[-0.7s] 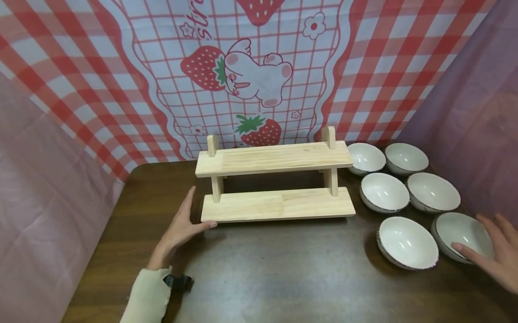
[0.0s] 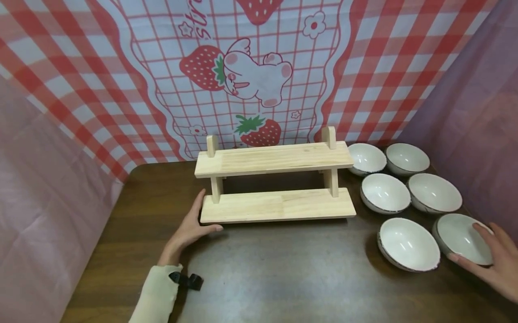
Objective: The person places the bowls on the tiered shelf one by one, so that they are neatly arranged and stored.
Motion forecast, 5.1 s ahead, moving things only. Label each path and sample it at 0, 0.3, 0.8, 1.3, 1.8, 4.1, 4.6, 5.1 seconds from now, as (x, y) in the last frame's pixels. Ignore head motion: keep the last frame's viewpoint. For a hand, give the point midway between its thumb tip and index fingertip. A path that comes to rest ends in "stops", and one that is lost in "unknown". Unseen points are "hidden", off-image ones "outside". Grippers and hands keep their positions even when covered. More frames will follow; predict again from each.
white bowl with dark rim: (465, 240) (464, 240) (465, 240) (464, 241) (464, 241) hidden hidden (452, 208)

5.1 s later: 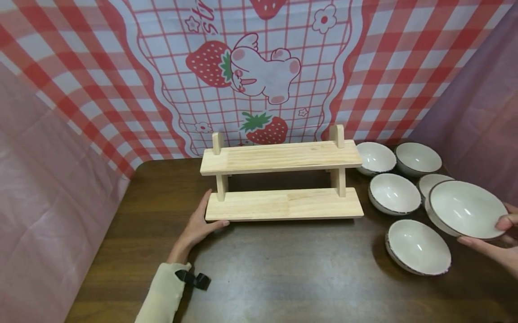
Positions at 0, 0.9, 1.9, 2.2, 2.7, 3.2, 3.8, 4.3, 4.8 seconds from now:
white bowl with dark rim: (466, 211) (399, 179) (321, 151) (293, 147) (268, 145) (249, 144) (237, 145) stops
right hand: (482, 229) (416, 198) (339, 167) (311, 160) (285, 157) (264, 155) (251, 155) (248, 154) (250, 145)

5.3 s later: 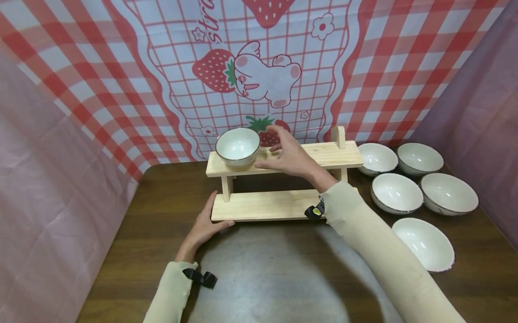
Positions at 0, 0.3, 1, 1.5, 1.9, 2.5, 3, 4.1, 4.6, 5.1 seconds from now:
right hand: (265, 145) (275, 145) (309, 159) (348, 171) (377, 186) (402, 210) (417, 223) (428, 242) stops

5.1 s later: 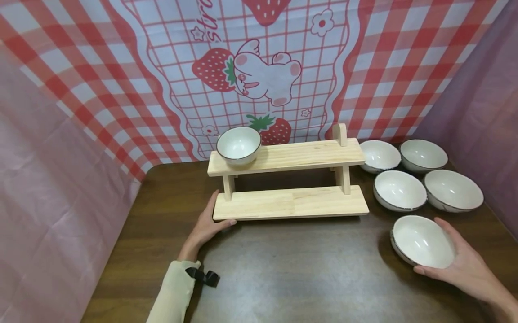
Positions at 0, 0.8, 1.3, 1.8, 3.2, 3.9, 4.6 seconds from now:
white bowl with dark rim: (422, 242) (421, 238) (414, 222) (398, 200) (331, 160) (307, 148) (290, 144)
right hand: (429, 239) (425, 236) (419, 219) (403, 199) (336, 156) (314, 144) (297, 141)

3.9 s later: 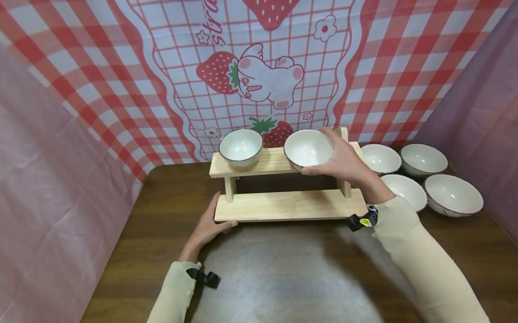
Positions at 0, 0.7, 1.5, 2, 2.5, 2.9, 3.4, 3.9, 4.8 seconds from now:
white bowl with dark rim: (309, 151) (292, 146) stops
right hand: (315, 147) (299, 144) (296, 140) (297, 138) (307, 138) (317, 143) (337, 149) (360, 155) (412, 162)

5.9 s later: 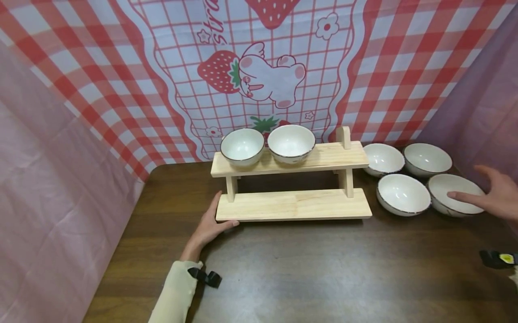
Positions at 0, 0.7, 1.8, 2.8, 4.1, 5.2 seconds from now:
white bowl with dark rim: (456, 196) (454, 195) (449, 192) (456, 190) (424, 168) (372, 146)
right hand: (469, 176) (460, 188) (451, 191) (460, 187) (425, 167) (375, 144)

